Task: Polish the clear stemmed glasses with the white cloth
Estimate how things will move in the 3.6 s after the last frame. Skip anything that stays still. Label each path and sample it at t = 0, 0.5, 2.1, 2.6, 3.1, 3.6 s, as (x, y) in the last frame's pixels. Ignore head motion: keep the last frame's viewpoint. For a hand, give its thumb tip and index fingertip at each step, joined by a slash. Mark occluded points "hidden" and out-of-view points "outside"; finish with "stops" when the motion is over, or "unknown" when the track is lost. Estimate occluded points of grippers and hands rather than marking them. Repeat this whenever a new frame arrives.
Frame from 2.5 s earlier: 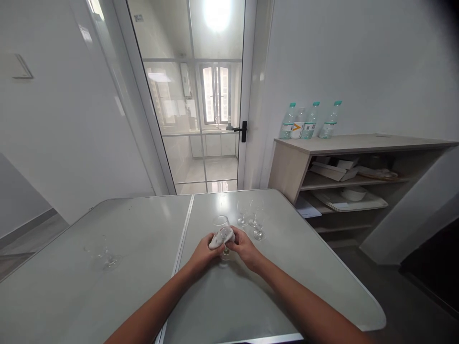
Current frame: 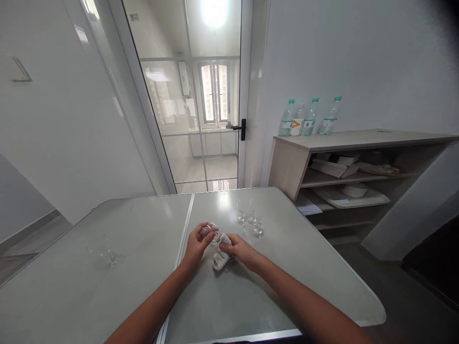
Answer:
white cloth: (222, 252) (219, 255) (225, 241) (228, 243) (228, 243) (235, 249)
left hand: (213, 234)/(211, 227) (213, 235)/(212, 227) (208, 238)/(201, 223) (216, 248)/(210, 228) (218, 250)/(212, 229) (223, 261)/(221, 237)
right hand: (217, 247)/(219, 250) (218, 247)/(220, 251) (233, 227)/(226, 237) (229, 237)/(227, 230) (228, 230)/(222, 231) (226, 237)/(227, 234)

